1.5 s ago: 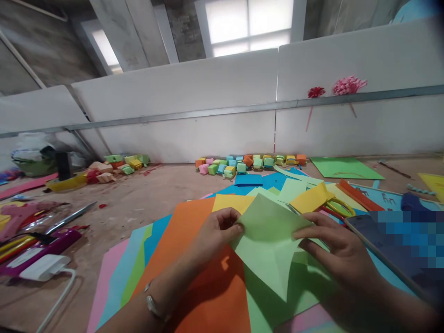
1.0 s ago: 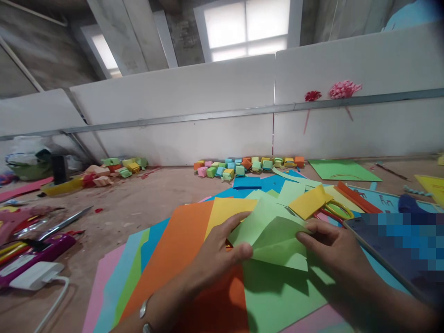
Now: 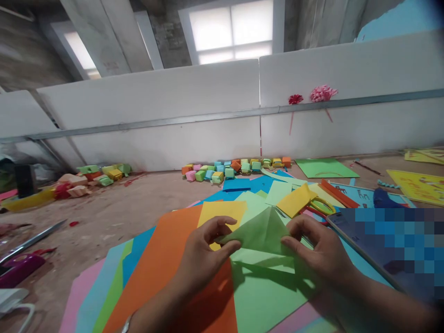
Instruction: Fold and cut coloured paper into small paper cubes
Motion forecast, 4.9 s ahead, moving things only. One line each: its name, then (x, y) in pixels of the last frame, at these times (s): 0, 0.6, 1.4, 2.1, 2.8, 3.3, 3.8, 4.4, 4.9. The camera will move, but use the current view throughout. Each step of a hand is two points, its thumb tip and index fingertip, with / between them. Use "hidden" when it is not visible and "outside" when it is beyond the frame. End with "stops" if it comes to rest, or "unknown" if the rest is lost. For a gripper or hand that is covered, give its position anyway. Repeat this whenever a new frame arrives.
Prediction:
light green paper square: (262, 237) (264, 247) (264, 251) (262, 237) (262, 241) (252, 271) (253, 247) (247, 242) (249, 241)
left hand: (239, 242)/(234, 229) (246, 251)/(227, 262) (246, 257)/(234, 266) (239, 235)/(226, 253) (243, 250)/(237, 257) (249, 250)/(247, 262) (232, 232)/(237, 238) (226, 226)/(227, 235) (226, 225)/(226, 233)
right hand: (283, 235)/(290, 241) (276, 243)/(272, 239) (268, 230)/(272, 238) (277, 219)/(281, 228) (277, 223)/(279, 232) (262, 253)/(265, 262) (265, 246)/(275, 251) (265, 242)/(274, 249) (270, 237)/(274, 244)

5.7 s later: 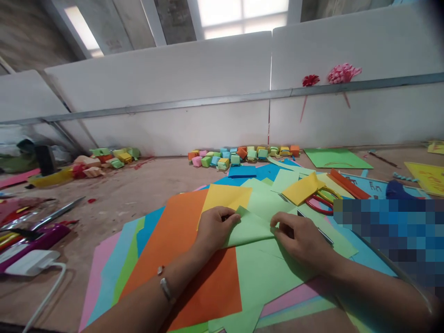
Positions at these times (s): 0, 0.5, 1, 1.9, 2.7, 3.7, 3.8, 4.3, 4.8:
light green paper square: (251, 228) (250, 229) (256, 231) (264, 221) (266, 223) (264, 218) (264, 219) (259, 221) (253, 223)
left hand: (238, 216)/(238, 221) (237, 216)/(236, 219) (240, 221)/(238, 223) (255, 237)/(246, 224) (254, 238)/(246, 223) (252, 228)/(247, 224) (258, 234)/(248, 224) (242, 259)/(247, 218) (213, 265)/(225, 206)
right hand: (278, 230)/(273, 230) (277, 229)/(272, 235) (281, 239)/(270, 243) (290, 237)/(290, 245) (304, 245)/(299, 256) (266, 248)/(259, 247) (266, 248)/(262, 250) (272, 251)/(263, 250) (273, 252)/(260, 246)

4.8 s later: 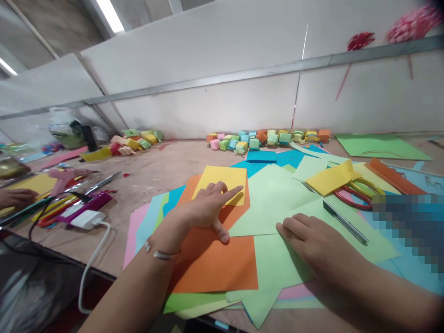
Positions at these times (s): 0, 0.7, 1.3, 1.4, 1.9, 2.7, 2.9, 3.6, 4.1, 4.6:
light green paper square: (272, 209) (267, 215) (284, 224) (285, 222) (281, 220) (276, 205) (292, 197) (282, 234) (275, 235) (275, 237)
left hand: (230, 243)/(243, 189) (249, 229)/(244, 219) (255, 205)/(252, 204) (253, 196)/(250, 195) (259, 197)/(251, 199) (279, 227)/(278, 219) (257, 183)/(261, 192) (266, 194)/(253, 215) (264, 194)/(252, 207) (270, 199)/(255, 213)
right hand: (293, 240)/(279, 232) (295, 226)/(283, 216) (296, 212)/(301, 221) (297, 210)/(302, 219) (299, 207)/(300, 211) (307, 205)/(295, 194) (316, 198)/(310, 203) (292, 216)/(297, 225) (317, 197)/(318, 205) (337, 184)/(338, 176)

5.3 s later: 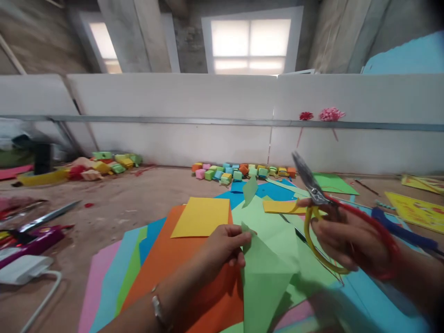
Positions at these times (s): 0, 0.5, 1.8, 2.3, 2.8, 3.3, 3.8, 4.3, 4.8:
light green paper square: (265, 273) (263, 266) (265, 274) (265, 276) (265, 278) (265, 279) (263, 267) (269, 257) (277, 236)
red and yellow scissors: (326, 208) (279, 236) hidden (276, 246) (277, 247) (276, 249) (290, 233) (301, 224) (326, 218)
left hand: (259, 234)/(255, 242) (252, 225)/(242, 235) (256, 230)/(253, 238) (256, 232)/(254, 240) (255, 233)/(252, 241) (256, 234)/(251, 244) (250, 222)/(250, 230) (243, 216)/(246, 226) (246, 217)/(258, 237)
right hand: (317, 219)/(294, 204) (284, 252)/(273, 233) unknown

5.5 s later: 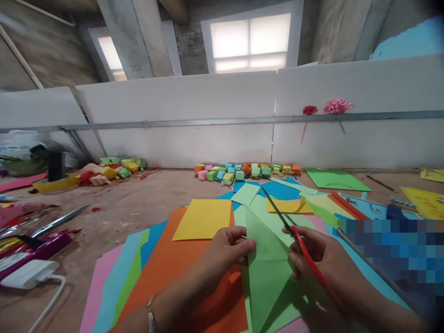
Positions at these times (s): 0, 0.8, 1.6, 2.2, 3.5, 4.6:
light green paper square: (266, 259) (235, 232) (236, 234) (235, 234) (234, 232) (238, 237)
red and yellow scissors: (293, 231) (295, 231) (288, 245) (288, 245) (287, 247) (286, 250)
left hand: (264, 241)/(263, 243) (244, 220)/(242, 221) (247, 223)/(245, 226) (247, 225)/(244, 226) (247, 223)/(243, 226) (252, 230)/(250, 233)
right hand: (283, 254)/(281, 229) (289, 248)/(283, 228) (286, 271)/(292, 281) (286, 273)/(290, 274) (284, 269)/(294, 274) (283, 264)/(269, 244)

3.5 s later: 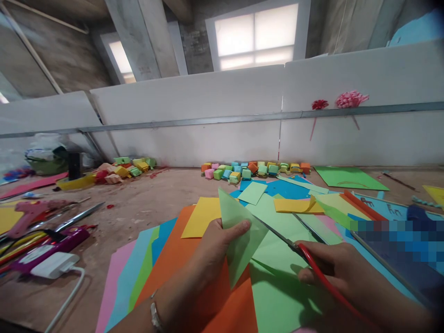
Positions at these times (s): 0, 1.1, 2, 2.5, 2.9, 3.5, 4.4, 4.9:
light green paper square: (242, 231) (246, 236) (251, 243) (251, 245) (252, 247) (251, 247) (253, 256) (253, 259)
red and yellow scissors: (297, 248) (296, 251) (297, 252) (297, 252) (296, 252) (294, 253) (295, 257) (294, 260)
left hand: (255, 222)/(251, 225) (261, 230)/(258, 233) (265, 234)/(264, 237) (265, 233)/(263, 231) (266, 234)/(263, 234) (266, 234)/(263, 235) (256, 222)/(254, 231) (257, 222)/(254, 233)
right hand: (294, 271)/(305, 276) (294, 266)/(278, 245) (294, 268)/(284, 260) (295, 265)/(290, 271) (295, 267)/(293, 274) (293, 274)/(302, 278) (290, 290)/(284, 280) (291, 295)/(284, 276)

